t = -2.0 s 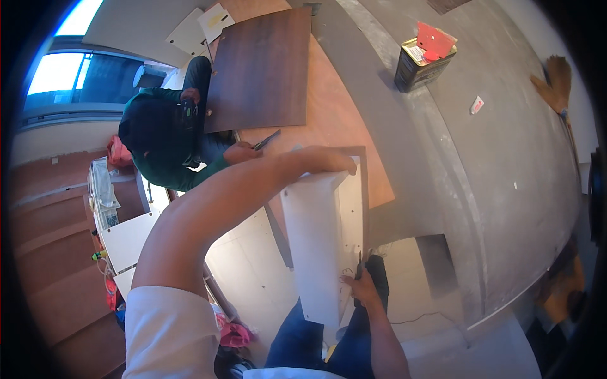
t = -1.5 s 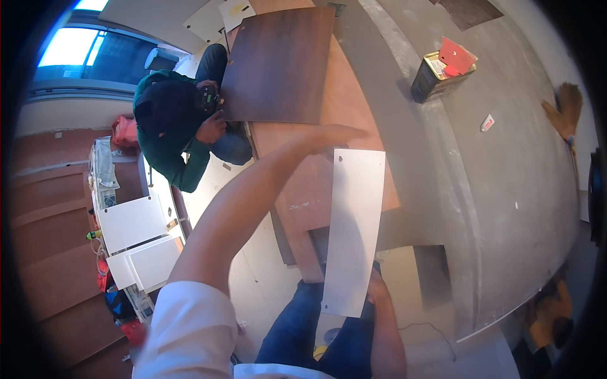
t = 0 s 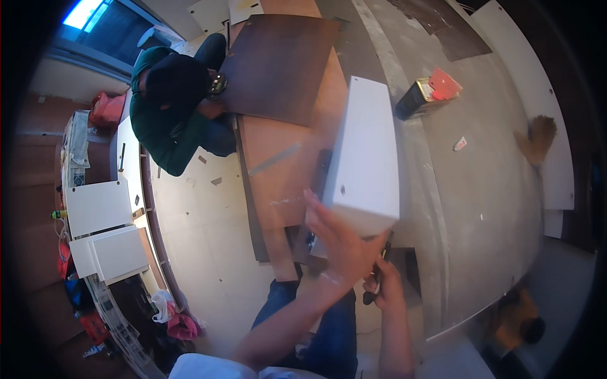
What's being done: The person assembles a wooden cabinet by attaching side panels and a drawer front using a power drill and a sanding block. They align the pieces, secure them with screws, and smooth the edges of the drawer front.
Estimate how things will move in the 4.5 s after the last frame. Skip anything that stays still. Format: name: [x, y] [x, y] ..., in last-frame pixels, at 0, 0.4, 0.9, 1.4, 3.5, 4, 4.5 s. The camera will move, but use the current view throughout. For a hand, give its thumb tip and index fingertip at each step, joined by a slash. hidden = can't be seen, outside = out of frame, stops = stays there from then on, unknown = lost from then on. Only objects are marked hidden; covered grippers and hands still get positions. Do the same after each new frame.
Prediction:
white drawer with dark wood front: [360, 166] [364, 145] [351, 162] [323, 181] hidden hidden hidden
black utility knife: [377, 275] [391, 316] [389, 325] [380, 329] [334, 229] stops
left hand: [381, 223]/[316, 197] [377, 183]/[346, 133] [340, 183]/[301, 129] [316, 168]/[279, 99] unknown
right hand: [379, 256]/[375, 266] [391, 301]/[389, 309] [387, 313]/[384, 319] [374, 320]/[373, 326] [340, 222]/[334, 233] stops

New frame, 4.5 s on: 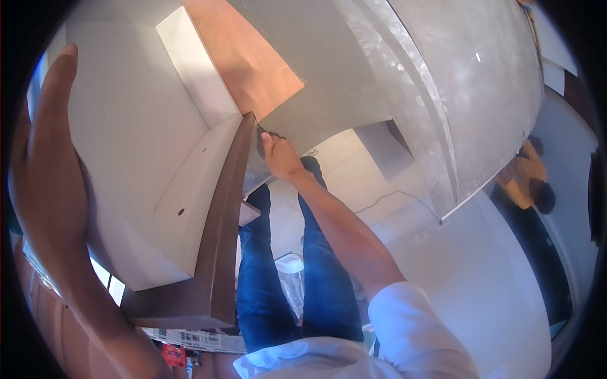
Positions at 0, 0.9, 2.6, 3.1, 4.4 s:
white drawer with dark wood front: hidden [152, 156] [143, 141] [130, 117] [110, 105]
black utility knife: [265, 140] [266, 130] [221, 210] [248, 116] [419, 260]
right hand: [265, 134]/[267, 146] [261, 125]/[265, 142] [214, 222]/[218, 206] [242, 132]/[244, 110] [420, 254]/[415, 272]

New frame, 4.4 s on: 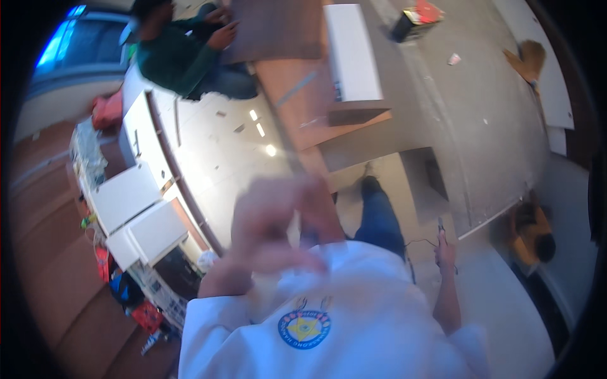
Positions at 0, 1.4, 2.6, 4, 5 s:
black utility knife: [441, 237] [439, 228] [418, 133] [211, 277] [238, 269]
left hand: [310, 255]/[311, 235] [137, 227]/[145, 226] [280, 310]/[275, 308] [230, 295]/[225, 282] [247, 276]/[258, 276]
right hand: [442, 230]/[438, 250] [440, 229]/[427, 246] [421, 136]/[424, 149] [222, 288]/[205, 271] [366, 107]/[366, 97]

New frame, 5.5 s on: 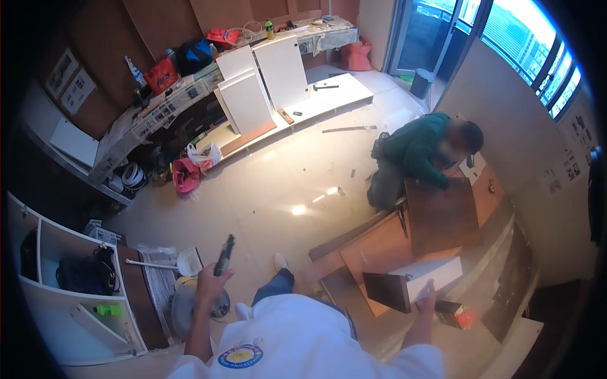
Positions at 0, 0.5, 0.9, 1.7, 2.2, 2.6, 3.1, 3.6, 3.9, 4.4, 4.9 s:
black utility knife: [225, 256] [213, 270] [221, 275] [213, 275] [199, 228] [202, 240] [209, 245] [210, 246] [216, 242] [217, 255] [212, 261]
left hand: [231, 272]/[223, 276] [224, 284]/[218, 287] [232, 289]/[225, 291] [223, 286]/[215, 283] [207, 240]/[205, 241] [210, 254]/[208, 253] [217, 259]/[215, 257] [218, 260]/[216, 257] [221, 256]/[218, 254] [225, 269]/[220, 272] [221, 277]/[214, 279]
right hand: [435, 279]/[425, 277] [423, 286]/[413, 286] [420, 291]/[409, 299] [403, 304]/[402, 303] [399, 298]/[407, 295] [401, 299]/[408, 295] [398, 283]/[407, 279] [397, 276]/[404, 276] [400, 280]/[406, 277] [402, 281]/[408, 277] [405, 288]/[411, 279]

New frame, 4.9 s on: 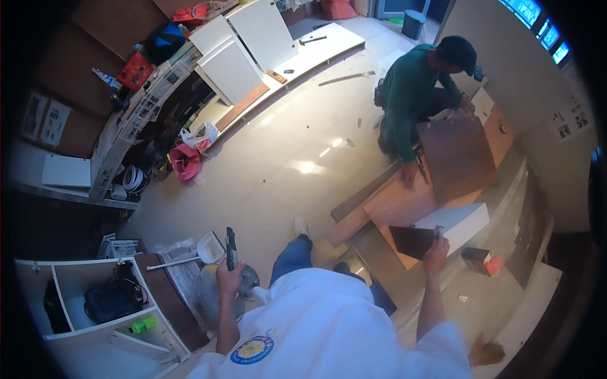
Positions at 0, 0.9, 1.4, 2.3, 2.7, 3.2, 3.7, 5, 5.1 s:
black utility knife: [230, 248] [223, 186] [195, 179] [178, 71] [167, 72] [137, 88] [163, 73] hidden hidden
wooden block hand plane: [277, 77] [277, 77] [277, 77] [277, 77] [277, 77] [276, 79] [275, 64] [247, 41] [248, 42]
left hand: [243, 263]/[236, 267] [220, 195]/[227, 202] [197, 185]/[200, 191] [179, 74]/[173, 73] [167, 74]/[163, 75] [142, 84]/[135, 80] [169, 74]/[160, 74] [242, 43]/[256, 20] [242, 43]/[257, 21]
right hand: [435, 241]/[439, 231] [363, 231]/[368, 227] [297, 143]/[300, 145] [314, 81]/[317, 83] [288, 76]/[295, 79] [276, 86]/[285, 81] [277, 64]/[279, 71] [257, 56]/[248, 53] [257, 57]/[248, 54]

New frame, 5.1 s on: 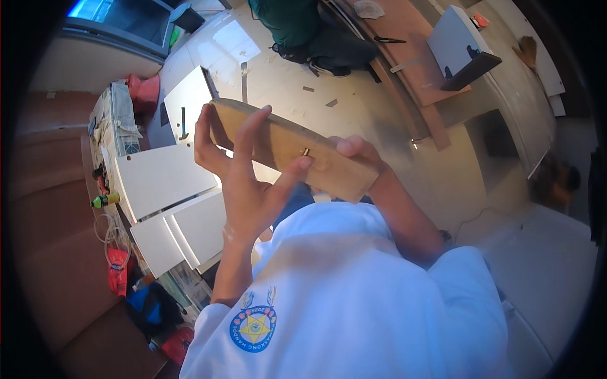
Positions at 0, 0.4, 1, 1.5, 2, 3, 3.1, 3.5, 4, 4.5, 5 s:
wooden block hand plane: [294, 150] [306, 163] [433, 189] [468, 197] [477, 96] [496, 75] stops
left hand: [299, 160]/[266, 113] [280, 180]/[287, 120] [405, 194]/[417, 162] [470, 112]/[474, 114] [472, 71]/[498, 78] [477, 55]/[491, 52] [471, 58]/[490, 59] [474, 62]/[493, 64] stops
right hand: [338, 138]/[300, 161] [326, 146]/[299, 166] [417, 212]/[427, 197] [480, 203]/[470, 186] [490, 100]/[483, 95] [507, 76]/[507, 83] [507, 76]/[508, 83] [510, 74]/[511, 83] stops

